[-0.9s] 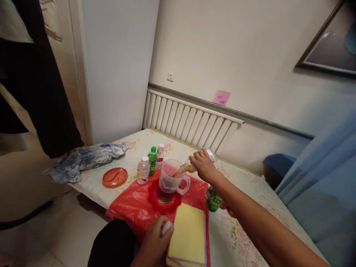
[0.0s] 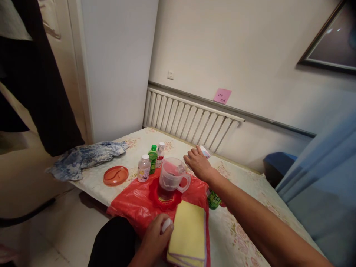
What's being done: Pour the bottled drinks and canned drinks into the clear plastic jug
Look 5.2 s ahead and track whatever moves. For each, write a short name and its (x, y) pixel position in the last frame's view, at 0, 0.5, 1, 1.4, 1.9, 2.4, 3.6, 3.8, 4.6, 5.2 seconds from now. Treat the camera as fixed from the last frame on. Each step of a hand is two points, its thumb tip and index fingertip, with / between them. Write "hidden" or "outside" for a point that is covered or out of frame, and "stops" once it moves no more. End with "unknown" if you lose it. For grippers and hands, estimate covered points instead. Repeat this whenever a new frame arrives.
clear wide plastic bottle: (194, 159) (197, 163) (195, 187) (192, 206) (181, 216) (137, 181) (135, 177) stops
white bottle cap: (166, 225) (167, 217) (175, 193) (182, 199) (173, 206) (135, 167) (136, 164) stops
green plastic tea bottle: (214, 199) (214, 199) (214, 199) (214, 199) (214, 199) (214, 199) (214, 199) (220, 193) (213, 202) (206, 217)
green bottle cap: (228, 182) (228, 182) (228, 182) (228, 182) (228, 182) (228, 182) (228, 182) (228, 181) (214, 187) (197, 208)
left hand: (171, 223)/(172, 223) (171, 217)/(172, 214) (178, 197)/(178, 187) (183, 204)/(187, 194) (175, 211)/(177, 200) (137, 171)/(137, 165) (151, 189)/(149, 180) (163, 210)/(164, 203) (189, 210)/(189, 195) (196, 206)/(192, 207)
right hand: (190, 161)/(186, 160) (196, 169)/(191, 159) (198, 196)/(193, 184) (196, 217)/(192, 203) (184, 229)/(182, 204) (190, 241)/(186, 218) (219, 212)/(222, 202) (222, 196)/(230, 192) (211, 205)/(212, 191) (210, 225)/(204, 213)

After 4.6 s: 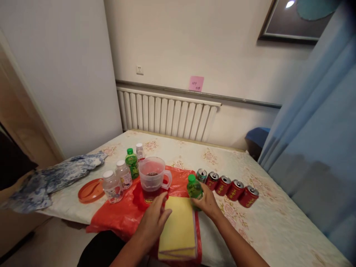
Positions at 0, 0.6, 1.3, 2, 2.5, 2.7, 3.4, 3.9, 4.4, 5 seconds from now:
green plastic tea bottle: (195, 192) (183, 214) (179, 163) (173, 153) (171, 151) (171, 151) (174, 172) (173, 213) (176, 217) (180, 219)
green bottle cap: (192, 179) (169, 206) (150, 222) (149, 222) (149, 221) (149, 221) (151, 214) (161, 209) (166, 213) (169, 208)
left hand: (168, 209)/(168, 193) (172, 203)/(168, 206) (155, 221)/(155, 225) (148, 225)/(154, 218) (147, 227)/(153, 217) (147, 227)/(153, 216) (148, 219)/(151, 211) (158, 216)/(160, 206) (162, 218)/(170, 210) (168, 212)/(172, 205)
right hand: (193, 196)/(193, 182) (190, 217)/(183, 207) (184, 164)/(178, 157) (173, 154)/(169, 152) (170, 154)/(167, 152) (169, 154)/(167, 153) (182, 173)/(178, 166) (182, 217)/(174, 201) (186, 220)/(179, 211) (189, 226)/(179, 206)

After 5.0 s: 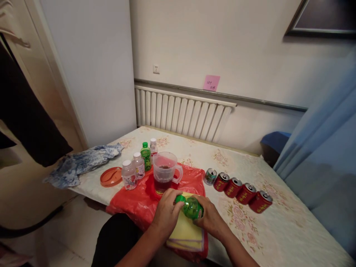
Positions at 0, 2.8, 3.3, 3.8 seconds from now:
green plastic tea bottle: (192, 208) (163, 153) stops
green bottle cap: (179, 200) (164, 143) stops
right hand: (198, 218)/(190, 199) (171, 159)/(175, 153) (207, 178)/(212, 172) (211, 175)/(206, 172)

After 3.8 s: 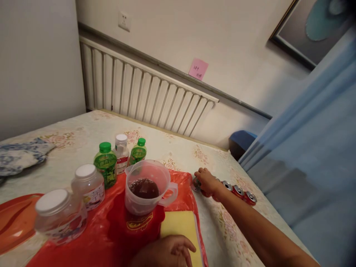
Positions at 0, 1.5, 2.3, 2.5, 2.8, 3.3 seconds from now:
teal drink can: (198, 182) (197, 192) (177, 166) (175, 167) (171, 167) (165, 169)
left hand: outside/(195, 254) (179, 227)/(187, 218) (179, 237)/(188, 225) stops
right hand: (203, 183)/(196, 179) (192, 206)/(195, 181) (184, 169)/(168, 158) (181, 167)/(164, 160) (177, 167)/(160, 161) (168, 168)/(153, 164)

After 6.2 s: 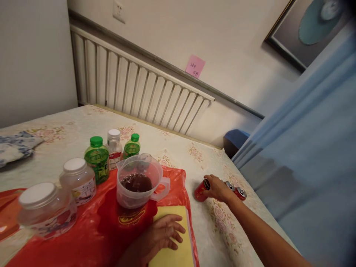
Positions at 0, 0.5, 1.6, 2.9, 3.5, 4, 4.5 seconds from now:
red drink can: (202, 191) (202, 198) (169, 162) (162, 163) (165, 162) (164, 165) (159, 162)
right hand: (205, 192)/(203, 180) (201, 201)/(205, 189) (174, 164)/(162, 150) (167, 160)/(155, 152) (168, 168)/(161, 152) (156, 171)/(159, 163) (161, 174)/(166, 162)

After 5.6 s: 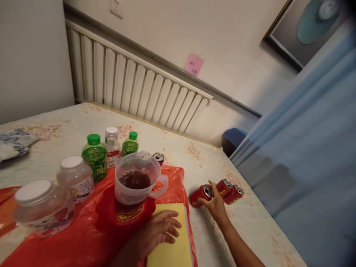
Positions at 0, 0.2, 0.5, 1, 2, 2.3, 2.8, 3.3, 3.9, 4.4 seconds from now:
red drink can: (200, 196) (199, 195) (198, 194) (183, 168) (159, 164) (159, 164) (158, 165) (158, 165) (172, 167) (169, 167)
left hand: (171, 223)/(177, 215) (171, 223)/(177, 216) (171, 224)/(177, 217) (169, 230)/(175, 221) (167, 231)/(174, 221) (167, 231)/(174, 221) (168, 230)/(174, 221) (167, 230)/(174, 220) (167, 227)/(174, 218) (167, 225)/(175, 217)
right hand: (201, 196)/(207, 181) (199, 196)/(204, 186) (193, 199)/(197, 194) (181, 177)/(182, 160) (169, 159)/(160, 151) (170, 158)/(159, 150) (169, 157)/(157, 151) (169, 159)/(157, 151) (168, 174)/(171, 167) (162, 174)/(166, 167)

